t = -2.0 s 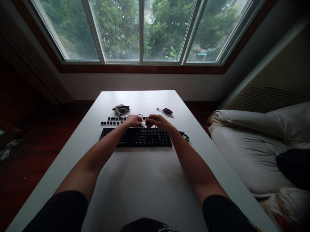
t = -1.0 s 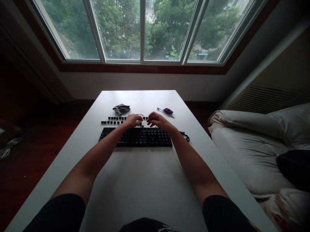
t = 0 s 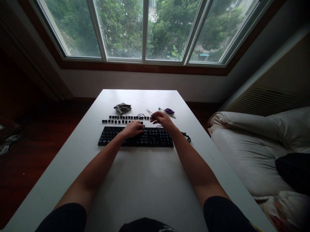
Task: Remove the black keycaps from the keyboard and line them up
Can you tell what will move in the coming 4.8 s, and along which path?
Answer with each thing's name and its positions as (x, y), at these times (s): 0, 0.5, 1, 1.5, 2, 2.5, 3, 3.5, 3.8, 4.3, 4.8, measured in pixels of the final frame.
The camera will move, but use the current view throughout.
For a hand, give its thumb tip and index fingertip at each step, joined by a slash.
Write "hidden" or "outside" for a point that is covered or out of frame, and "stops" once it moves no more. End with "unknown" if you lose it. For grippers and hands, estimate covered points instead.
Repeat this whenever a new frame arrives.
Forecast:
wire keycap puller: (153, 117) (152, 119) (151, 123) (152, 125) (147, 124) (145, 124) (151, 124) (149, 124) (150, 124) (147, 124) (146, 127)
right hand: (154, 115)/(152, 116) (153, 113)/(152, 119) (150, 120)/(150, 123) (151, 121)/(151, 123) (148, 122)/(147, 124) (144, 124)/(145, 124) (151, 118)/(151, 121) (149, 121)/(149, 124) (150, 120)/(150, 124) (147, 122)/(147, 123) (146, 124)/(147, 125)

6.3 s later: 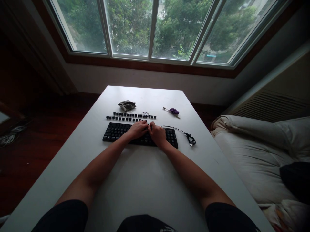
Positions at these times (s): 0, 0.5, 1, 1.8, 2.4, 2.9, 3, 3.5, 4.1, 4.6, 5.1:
wire keycap puller: (150, 126) (154, 126) (158, 124) (161, 122) (161, 121) (161, 122) (162, 120) (164, 119) (164, 116) (164, 119) (162, 119)
wide black keycap: hidden (149, 128) (149, 127) (149, 120) stops
left hand: (148, 130)/(148, 129) (148, 130)/(149, 129) (148, 130)/(149, 127) (147, 122)/(149, 119) (150, 122)/(150, 121) (150, 122)/(150, 120) (150, 121)/(151, 119) (153, 134)/(154, 129) (153, 134)/(153, 129) (151, 133)/(152, 128) (150, 134)/(151, 125)
right hand: (149, 126)/(151, 126) (153, 124)/(152, 125) (157, 121)/(155, 122) (162, 118)/(161, 120) (162, 118)/(160, 120) (162, 118)/(161, 120) (164, 116)/(162, 118) (162, 117)/(163, 117) (166, 115)/(165, 113) (160, 119)/(159, 120) (160, 121)/(160, 120)

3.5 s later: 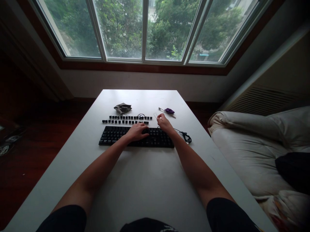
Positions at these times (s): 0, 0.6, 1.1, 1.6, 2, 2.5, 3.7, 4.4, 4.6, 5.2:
wire keycap puller: (158, 119) (158, 117) (158, 119) (157, 120) (154, 120) (151, 122) (153, 124) (158, 123) (159, 122) (162, 120)
small black keycap: hidden hidden hidden hidden hidden hidden (149, 128) (149, 125) (147, 123) (151, 121)
left hand: (148, 135)/(149, 130) (148, 135)/(149, 131) (147, 134)/(147, 129) (145, 135)/(146, 126) (146, 135)/(146, 127) (146, 135)/(145, 129) (148, 131)/(150, 129) (148, 126)/(151, 127) (148, 125)/(149, 122) (151, 124)/(152, 122)
right hand: (157, 118)/(158, 118) (159, 115)/(159, 113) (155, 120)/(154, 121) (154, 121)/(154, 121) (153, 122)/(151, 121) (150, 126)/(150, 123) (153, 122)/(153, 125) (158, 119)/(158, 122) (161, 117)/(161, 121) (163, 115)/(163, 119)

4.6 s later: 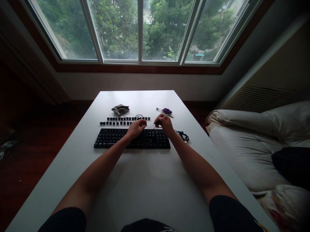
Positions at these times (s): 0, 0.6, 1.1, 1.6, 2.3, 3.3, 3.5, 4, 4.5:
wire keycap puller: (157, 122) (160, 120) (158, 119) (153, 122) (151, 125) (156, 123) (158, 123) (161, 121) (163, 119)
small black keycap: hidden hidden hidden hidden hidden (152, 128) (152, 127) (152, 121) (151, 119)
left hand: (146, 126)/(147, 122) (149, 124)/(150, 122) (148, 123)/(149, 121) (145, 129)/(147, 129) (147, 133)/(149, 131) (152, 128)/(153, 130) (151, 126)/(154, 129) (150, 121)/(153, 121) (150, 119)/(151, 119)
right hand: (158, 118)/(159, 121) (161, 115)/(160, 119) (157, 117)/(157, 117) (153, 123)/(153, 122) (151, 129)/(151, 129) (155, 121)/(156, 123) (158, 120)/(157, 123) (160, 119)/(160, 121) (162, 116)/(162, 118)

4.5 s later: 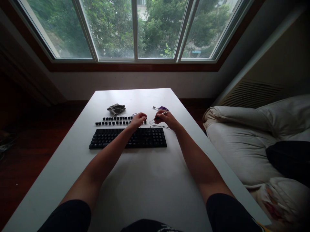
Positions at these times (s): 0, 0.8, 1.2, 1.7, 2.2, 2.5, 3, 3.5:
wire keycap puller: (157, 118) (159, 117) (158, 117) (156, 118) (152, 120) (151, 122) (148, 124) (153, 125)
left hand: (146, 118)/(147, 117) (149, 123)/(152, 120) (148, 123)/(151, 120) (146, 122)/(149, 119) (145, 129)/(148, 128) stops
right hand: (156, 115)/(157, 117) (157, 114)/(158, 116) (156, 114)/(157, 117) (154, 119)/(155, 117) (151, 122)/(152, 122) (149, 124)/(150, 123) (150, 130)/(148, 128) (153, 127)/(152, 127)

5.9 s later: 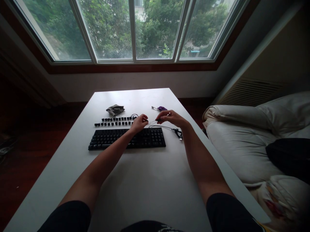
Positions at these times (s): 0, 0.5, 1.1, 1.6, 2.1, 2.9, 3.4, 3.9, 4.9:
wire keycap puller: (159, 119) (160, 118) (160, 118) (160, 118) (159, 118) (158, 118) (155, 122) (150, 124) (157, 129)
left hand: (148, 123)/(148, 119) (149, 122)/(151, 120) (150, 123)/(153, 120) (150, 123)/(153, 120) (151, 123)/(154, 120) (150, 123)/(152, 120) (148, 129)/(149, 127) (147, 141)/(149, 129) (147, 145)/(148, 133)
right hand: (160, 119)/(157, 119) (161, 118)/(158, 118) (161, 118)/(158, 118) (161, 117)/(158, 118) (160, 118)/(157, 118) (158, 118)/(157, 117) (154, 122)/(153, 121) (151, 128)/(149, 127) (156, 128)/(157, 130)

